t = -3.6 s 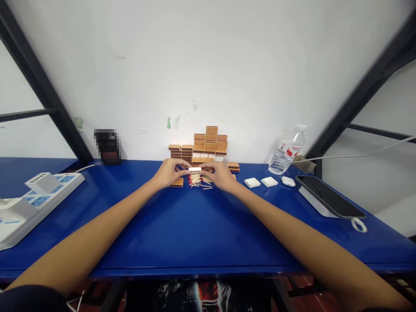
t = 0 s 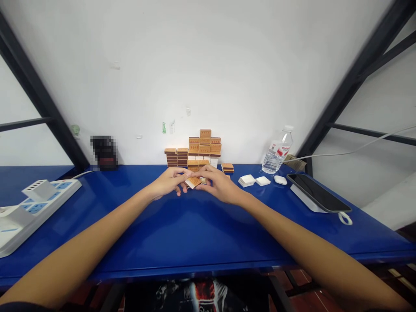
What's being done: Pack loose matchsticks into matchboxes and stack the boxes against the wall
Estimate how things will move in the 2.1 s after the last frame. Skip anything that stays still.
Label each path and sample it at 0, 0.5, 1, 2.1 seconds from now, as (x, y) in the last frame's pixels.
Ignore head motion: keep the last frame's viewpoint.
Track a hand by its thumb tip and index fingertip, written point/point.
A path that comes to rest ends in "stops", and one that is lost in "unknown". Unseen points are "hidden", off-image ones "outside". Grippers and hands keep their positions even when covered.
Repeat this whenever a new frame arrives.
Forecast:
orange matchbox sleeve: (193, 182) (196, 174) (241, 166) (223, 162)
left hand: (196, 173)/(196, 178) (195, 170)/(198, 165) (196, 176)/(197, 173) (193, 175)/(195, 173)
right hand: (198, 187)/(190, 177) (199, 175)/(199, 170) (244, 170)/(240, 165) (227, 166)/(227, 160)

